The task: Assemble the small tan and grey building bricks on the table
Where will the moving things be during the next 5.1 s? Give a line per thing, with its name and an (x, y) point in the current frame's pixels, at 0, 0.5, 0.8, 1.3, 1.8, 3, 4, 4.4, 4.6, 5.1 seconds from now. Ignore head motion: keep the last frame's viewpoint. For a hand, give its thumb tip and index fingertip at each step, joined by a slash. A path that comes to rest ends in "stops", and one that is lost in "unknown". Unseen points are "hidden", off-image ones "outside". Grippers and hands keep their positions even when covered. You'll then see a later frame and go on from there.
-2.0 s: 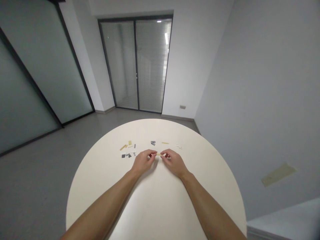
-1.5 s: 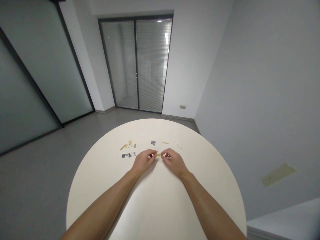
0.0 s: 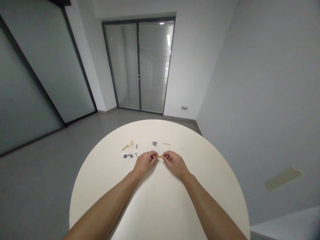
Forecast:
flat tan building plate: (160, 157) (161, 156) (161, 155) (160, 155) (163, 153) (167, 145) stops
left hand: (156, 158)/(158, 157) (156, 156)/(159, 155) (156, 157)/(157, 157) (155, 157)/(158, 157) (154, 155)/(155, 154) (156, 160)/(159, 159) (141, 152)/(140, 150) (135, 151)/(134, 152) (134, 150)/(134, 152) (136, 150)/(137, 150)
right hand: (164, 158)/(163, 157) (166, 156)/(163, 155) (166, 156)/(163, 154) (164, 157)/(163, 156) (167, 156)/(166, 155) (168, 152)/(168, 146) (170, 153)/(170, 146) (169, 155)/(169, 148) stops

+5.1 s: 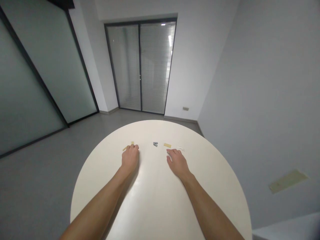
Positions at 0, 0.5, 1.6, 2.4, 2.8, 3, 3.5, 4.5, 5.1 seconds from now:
left hand: (136, 151)/(138, 150) (136, 151)/(137, 152) (159, 159)/(158, 161) (155, 159)/(158, 156) stops
right hand: (169, 156)/(167, 150) (169, 156)/(167, 151) (161, 158)/(160, 159) stops

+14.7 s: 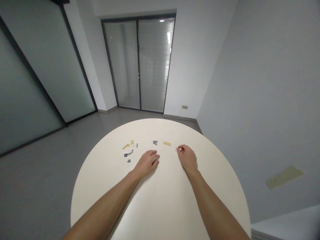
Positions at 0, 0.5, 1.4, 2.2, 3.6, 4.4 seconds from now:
small light grey building brick: (133, 151) (133, 151) (133, 151) hidden (160, 155) (160, 154)
left hand: (157, 161)/(160, 158) (157, 161)/(160, 158) (150, 154)/(152, 152) (144, 153)/(145, 154) (158, 157)/(159, 156) (158, 155)/(159, 156)
right hand: (179, 149)/(178, 148) (183, 150)/(181, 150) (175, 153)/(173, 150) (171, 154)/(168, 152) (161, 155)/(161, 155) (161, 155)/(161, 156)

